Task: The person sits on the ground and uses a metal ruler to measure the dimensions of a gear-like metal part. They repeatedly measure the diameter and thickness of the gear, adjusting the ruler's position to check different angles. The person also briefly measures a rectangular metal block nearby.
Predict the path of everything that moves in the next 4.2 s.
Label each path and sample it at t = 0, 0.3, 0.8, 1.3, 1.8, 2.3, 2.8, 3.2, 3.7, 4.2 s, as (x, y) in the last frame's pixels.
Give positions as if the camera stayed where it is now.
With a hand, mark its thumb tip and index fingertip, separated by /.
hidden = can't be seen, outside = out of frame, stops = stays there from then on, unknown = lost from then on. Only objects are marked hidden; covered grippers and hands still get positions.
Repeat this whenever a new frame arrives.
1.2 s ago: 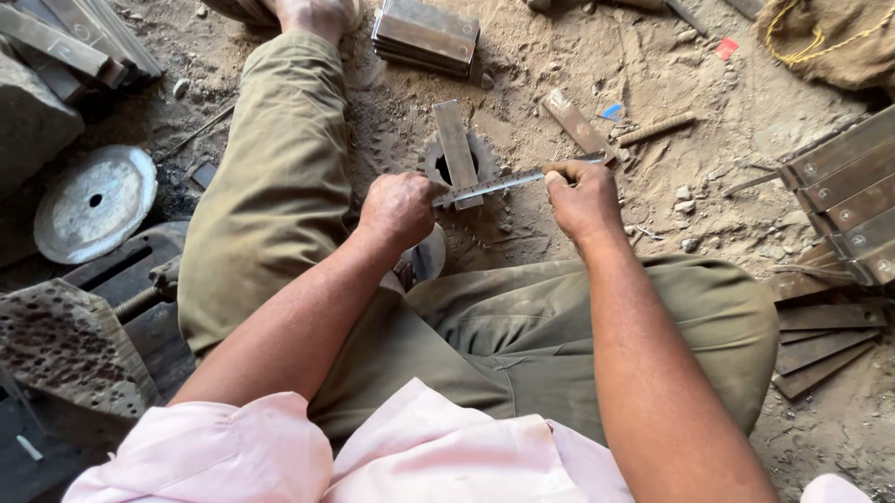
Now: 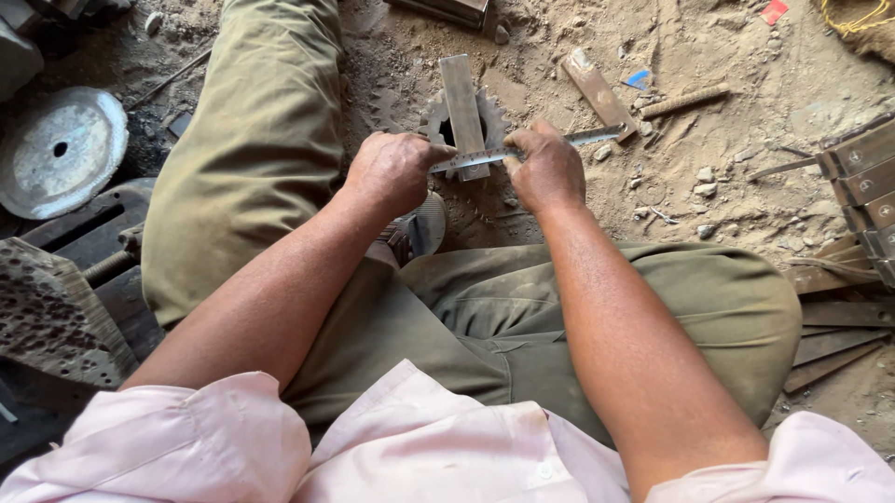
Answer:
steel ruler: (520, 149) (520, 152) (525, 152) (529, 151) (527, 151) (532, 147) (533, 147) (509, 73) (497, 113) (497, 139)
flat grey rectangular metal bar: (464, 117) (464, 117) (464, 117) (464, 117) (464, 117) (464, 117) (464, 117) (463, 113) (450, 112) (446, 103)
left hand: (410, 170)/(455, 155) (410, 168)/(457, 153) (413, 171)/(458, 154) (416, 171)/(461, 153) (415, 165)/(457, 153) (422, 165)/(432, 158) (419, 167)/(442, 150) (399, 130)/(410, 122) (376, 148)/(392, 142) (383, 145)/(407, 138)
right hand: (503, 167)/(506, 155) (502, 166)/(506, 156) (502, 168)/(507, 155) (505, 167)/(510, 155) (504, 166)/(509, 153) (508, 163)/(513, 152) (507, 161)/(513, 150) (478, 169)/(502, 151) (452, 187)/(480, 174) (492, 145)/(497, 133)

